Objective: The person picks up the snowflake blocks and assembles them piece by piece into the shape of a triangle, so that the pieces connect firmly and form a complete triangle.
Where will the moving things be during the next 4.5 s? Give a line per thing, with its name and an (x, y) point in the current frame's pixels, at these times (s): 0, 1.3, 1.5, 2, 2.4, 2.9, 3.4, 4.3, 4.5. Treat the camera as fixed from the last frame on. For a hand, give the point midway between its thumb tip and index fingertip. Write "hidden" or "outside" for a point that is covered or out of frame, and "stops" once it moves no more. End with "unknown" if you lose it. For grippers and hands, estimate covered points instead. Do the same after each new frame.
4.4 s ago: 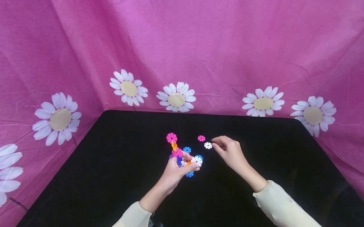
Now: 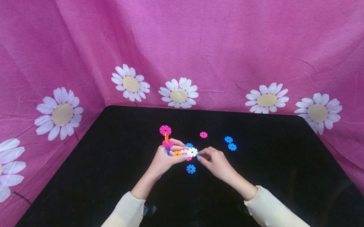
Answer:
blue snowflake block: (191, 169) (202, 149) (203, 149) (203, 151) (203, 150) (201, 153) (201, 151) (197, 145) (197, 144)
right hand: (199, 156) (204, 149) (207, 148) (206, 150) (207, 150) (203, 152) (204, 147) (200, 155) (201, 156)

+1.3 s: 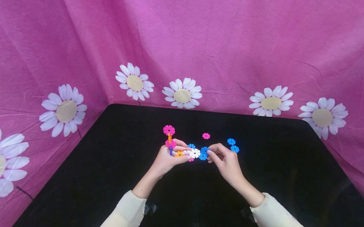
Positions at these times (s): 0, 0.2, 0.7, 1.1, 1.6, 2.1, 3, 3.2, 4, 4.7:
blue snowflake block: (203, 156) (203, 156) (203, 156) (203, 156) (203, 156) (203, 156) (202, 156) (204, 158) (212, 150) (211, 152)
right hand: (207, 151) (210, 150) (209, 152) (210, 151) (207, 153) (207, 148) (203, 157) (203, 157) (214, 147) (213, 148)

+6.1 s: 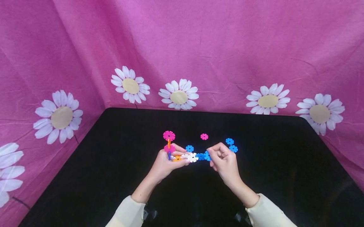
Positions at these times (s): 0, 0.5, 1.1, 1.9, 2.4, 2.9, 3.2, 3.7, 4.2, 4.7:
multicolored snowflake block assembly: (176, 156) (176, 156) (177, 154) (175, 158) (170, 160) (170, 163) (172, 165) (173, 167) (177, 172) (179, 175)
white snowflake block: (193, 158) (193, 157) (195, 155) (191, 159) (184, 164) (186, 169) (187, 171) (188, 175) (192, 181) (195, 185)
blue snowflake block: (201, 156) (201, 156) (202, 154) (199, 157) (192, 165) (194, 170) (195, 173) (196, 176) (201, 183) (203, 187)
blue snowflake block: (208, 156) (207, 155) (209, 154) (206, 157) (201, 166) (202, 172) (203, 175) (204, 179) (209, 185) (211, 191)
pink snowflake block: (189, 160) (189, 160) (189, 160) (189, 160) (189, 160) (188, 159) (189, 159) (191, 153) (194, 144) (189, 148)
left hand: (189, 154) (190, 154) (189, 151) (171, 139) (169, 137) (173, 140) (176, 141) (176, 143) (183, 149) (185, 150)
right hand: (209, 150) (208, 150) (210, 148) (206, 151) (202, 149) (190, 157) (190, 158) (195, 151) (197, 142) (194, 148)

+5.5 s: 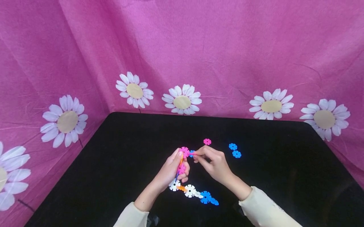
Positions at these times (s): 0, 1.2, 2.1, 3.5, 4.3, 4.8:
multicolored snowflake block assembly: (181, 182) (178, 179) (175, 175) (178, 178) (177, 178) (176, 176)
white snowflake block: (197, 194) (193, 188) (190, 180) (195, 186) (193, 185) (194, 180)
blue snowflake block: (205, 197) (200, 188) (195, 180) (201, 185) (200, 183) (200, 177)
blue snowflake block: (214, 202) (207, 191) (201, 181) (207, 186) (206, 184) (206, 176)
pink snowflake block: (192, 154) (186, 153) (183, 152) (184, 155) (181, 155) hidden
blue snowflake block: (192, 154) hidden (192, 155) (190, 155) (188, 155) (183, 153)
left hand: (189, 155) (187, 151) (183, 149) stops
right hand: (195, 155) (189, 153) (195, 154) (193, 152) (190, 152) (202, 141)

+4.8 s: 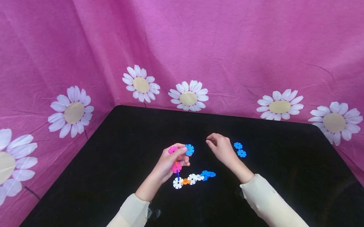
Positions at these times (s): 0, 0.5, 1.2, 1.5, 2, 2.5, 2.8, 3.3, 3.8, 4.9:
right hand: (208, 139) (191, 151) unknown

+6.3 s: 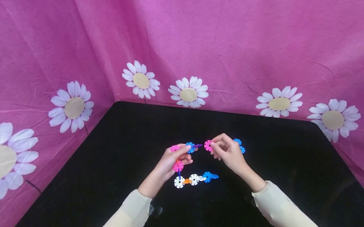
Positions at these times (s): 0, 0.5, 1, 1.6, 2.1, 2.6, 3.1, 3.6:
blue snowflake block: (207, 177) (206, 177) (206, 172) (209, 173) (209, 170) (211, 172) (212, 175) (211, 176)
blue snowflake block: (214, 177) (212, 176) (212, 171) (215, 172) (215, 168) (218, 170) (220, 173) (220, 175)
pink snowflake block: (209, 146) (207, 148) (204, 146) (203, 144) (200, 140) (201, 140) (203, 143) (204, 144)
blue snowflake block: (242, 150) (242, 150) (242, 150) (242, 150) (242, 150) (241, 148) (238, 147) (226, 143)
right hand: (212, 143) (209, 145) (206, 143) (209, 140) (234, 136) (242, 147) (238, 146) (228, 142)

